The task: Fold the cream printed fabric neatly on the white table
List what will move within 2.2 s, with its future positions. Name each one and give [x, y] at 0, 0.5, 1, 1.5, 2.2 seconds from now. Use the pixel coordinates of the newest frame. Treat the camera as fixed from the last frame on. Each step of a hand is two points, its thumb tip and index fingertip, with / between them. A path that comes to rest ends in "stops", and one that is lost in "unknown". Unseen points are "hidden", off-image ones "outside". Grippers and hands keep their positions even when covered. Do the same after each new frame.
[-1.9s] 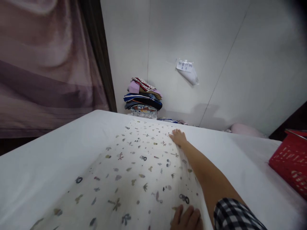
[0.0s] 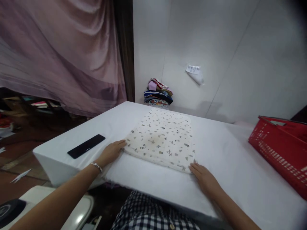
cream printed fabric: [163, 135] [163, 135] [162, 133] [163, 135] [161, 150]
left hand: [119, 149]/[127, 143] [118, 148]/[126, 142] [120, 147]/[125, 141] [118, 146]/[125, 143] [109, 149]/[115, 147]
right hand: [199, 176]/[189, 168] [198, 173]/[189, 166] [197, 170]/[189, 164] [199, 171]/[192, 166] [221, 190]/[215, 188]

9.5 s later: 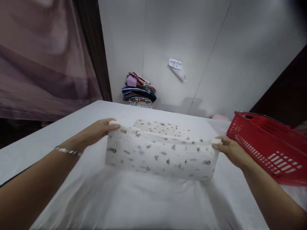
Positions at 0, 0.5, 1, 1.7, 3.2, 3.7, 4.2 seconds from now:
cream printed fabric: [162, 153] [162, 142] [162, 143] [162, 143] [155, 146] [153, 144] [153, 144]
left hand: [120, 127]/[120, 127] [141, 116]/[137, 116] unknown
right hand: [213, 145]/[213, 142] [187, 127]/[189, 125] [186, 126]/[186, 126] unknown

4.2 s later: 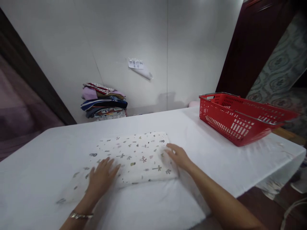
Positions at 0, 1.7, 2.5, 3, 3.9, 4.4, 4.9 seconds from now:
cream printed fabric: [129, 160] [143, 160] [143, 159] [141, 161] [129, 161] stops
right hand: [167, 151]/[165, 146] [163, 137]/[167, 131] [165, 134]/[168, 128] [163, 137]/[168, 130] [167, 143]/[170, 132] [175, 172]/[176, 160] [173, 175]/[174, 163]

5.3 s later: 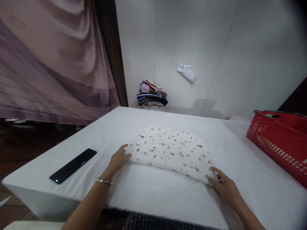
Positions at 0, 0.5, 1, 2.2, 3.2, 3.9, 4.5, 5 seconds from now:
cream printed fabric: [170, 151] [170, 149] [170, 149] [170, 149] [168, 149] [169, 143] stops
left hand: [129, 154]/[127, 146] [164, 168]/[166, 154] [155, 153]/[155, 144] [148, 132]/[147, 129] [150, 123]/[146, 124] [150, 123]/[147, 123] [163, 130]/[160, 126] [163, 129]/[159, 124]
right hand: [212, 179]/[211, 170] [171, 172]/[169, 158] [181, 156]/[182, 146] [204, 135]/[205, 134] [199, 136]/[202, 135] [196, 128]/[199, 126] [175, 130]/[176, 127] [176, 136]/[178, 133]

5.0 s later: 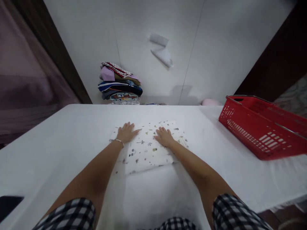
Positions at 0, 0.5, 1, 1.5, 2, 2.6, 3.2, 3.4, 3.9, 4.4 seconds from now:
cream printed fabric: [148, 144] [148, 144] [149, 147] [148, 146] [153, 146] [150, 149] [155, 146] stops
left hand: [138, 130]/[133, 124] [127, 151]/[124, 142] [105, 164]/[98, 161] [101, 167]/[96, 164] [104, 175]/[100, 167] [102, 182]/[102, 174] [122, 162]/[120, 152] stops
right hand: [155, 137]/[157, 131] [179, 140]/[179, 135] [195, 152]/[193, 151] [193, 156]/[191, 146] [197, 154]/[196, 147] [182, 157]/[180, 146] [155, 159]/[157, 148] [147, 155]/[149, 144] [121, 139]/[125, 131] [113, 142]/[117, 134]

